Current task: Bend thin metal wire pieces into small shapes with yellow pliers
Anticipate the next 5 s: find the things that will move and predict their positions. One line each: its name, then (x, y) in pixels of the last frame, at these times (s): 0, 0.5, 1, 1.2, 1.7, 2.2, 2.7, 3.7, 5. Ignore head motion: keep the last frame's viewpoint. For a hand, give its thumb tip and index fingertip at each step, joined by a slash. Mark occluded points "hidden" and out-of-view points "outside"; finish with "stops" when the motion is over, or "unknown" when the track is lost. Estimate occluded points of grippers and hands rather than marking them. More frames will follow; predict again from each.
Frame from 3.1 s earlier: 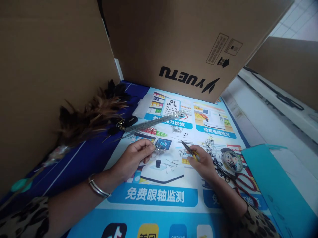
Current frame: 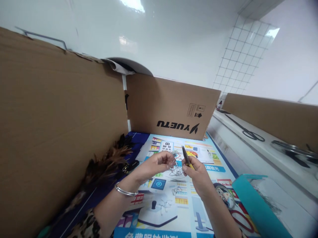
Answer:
yellow-handled pliers: (187, 159) (186, 161) (185, 167) (185, 165) (183, 168) (184, 165) (183, 165) (185, 163) (179, 191)
tangle of small bent wire pieces: (177, 167) (178, 173) (177, 177) (176, 176) (175, 179) (174, 178) (174, 179) (176, 179) (168, 201)
left hand: (171, 166)/(174, 162) (170, 174)/(174, 167) (169, 178)/(171, 175) (168, 174)/(169, 172) (170, 172)/(171, 168) (168, 169)/(168, 168) (169, 169)/(168, 170) (167, 173)/(166, 173) (161, 200)/(160, 202)
right hand: (184, 167)/(183, 162) (184, 169)/(183, 166) (182, 174)/(182, 170) (182, 174)/(182, 170) (180, 176)/(180, 171) (182, 173)/(181, 169) (181, 173)/(180, 169) (183, 171)/(182, 167) (177, 198)/(176, 195)

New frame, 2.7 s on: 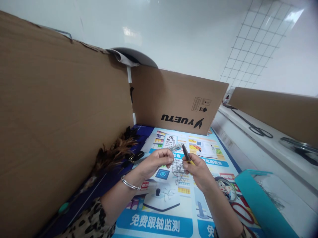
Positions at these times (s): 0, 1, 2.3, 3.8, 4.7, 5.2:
yellow-handled pliers: (187, 157) (190, 155) (182, 182) (187, 184) (185, 184) (185, 187)
tangle of small bent wire pieces: (178, 169) (180, 170) (171, 190) stops
left hand: (173, 160)/(172, 160) (171, 163)/(170, 163) (165, 188)/(164, 190) (168, 192)/(166, 195) (168, 191)/(166, 191) (168, 191)/(167, 190)
right hand: (185, 164)/(184, 161) (187, 162)/(186, 159) (180, 187)/(179, 185) (183, 190)/(182, 185) (180, 190)/(181, 186) (179, 193)/(181, 189)

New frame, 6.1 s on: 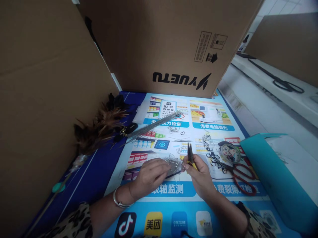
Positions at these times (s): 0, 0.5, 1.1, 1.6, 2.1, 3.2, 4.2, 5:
yellow-handled pliers: (191, 158) (191, 160) (190, 162) (190, 162) (190, 161) (186, 162) (186, 165) (186, 168)
left hand: (167, 171)/(173, 169) (168, 172)/(174, 170) (168, 171)/(173, 170) (167, 171)/(173, 171) (167, 171)/(172, 169) (166, 164)/(166, 163) (165, 167)/(167, 165) (167, 167)/(171, 163)
right hand: (186, 164)/(186, 159) (187, 166)/(186, 162) (184, 169)/(184, 164) (184, 170)/(184, 163) (184, 169)/(184, 163) (181, 169)/(181, 165) (181, 170)/(181, 166) (182, 171)/(181, 169)

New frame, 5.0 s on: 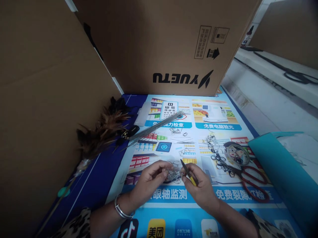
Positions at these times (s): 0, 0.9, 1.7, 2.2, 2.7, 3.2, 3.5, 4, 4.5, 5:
yellow-handled pliers: (188, 173) (188, 168) (190, 163) (189, 163) (188, 166) (187, 167) (188, 164) stops
left hand: (167, 172)/(172, 167) (168, 171)/(173, 169) (167, 168)/(169, 161) (170, 174)/(171, 162) (168, 170)/(170, 166) (168, 171)/(170, 173) (166, 169)/(169, 170) (166, 168)/(167, 167) (170, 173)/(168, 171) (170, 173)/(168, 171)
right hand: (184, 177)/(182, 173) (183, 176)/(183, 170) (184, 173)/(185, 165) (183, 174)/(184, 167) (182, 176)/(182, 170) (181, 177)/(181, 171) (183, 175)/(183, 168) stops

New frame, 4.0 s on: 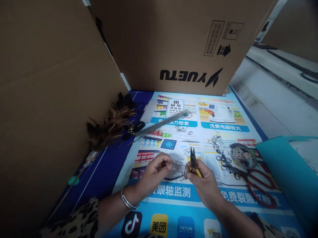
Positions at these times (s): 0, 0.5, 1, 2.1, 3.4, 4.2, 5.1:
left hand: (172, 166)/(173, 164) (175, 171)/(173, 169) (175, 171)/(173, 168) (175, 169)/(174, 169) (175, 170)/(175, 169) stops

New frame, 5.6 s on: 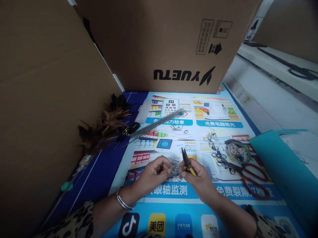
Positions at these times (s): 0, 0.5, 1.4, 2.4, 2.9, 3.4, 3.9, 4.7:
right hand: (183, 172)/(182, 167) (182, 172)/(183, 168) (179, 177)/(179, 168) (180, 172)/(180, 164) (182, 171)/(181, 167) (183, 171)/(182, 166) (181, 172)/(180, 169) (181, 174)/(180, 169)

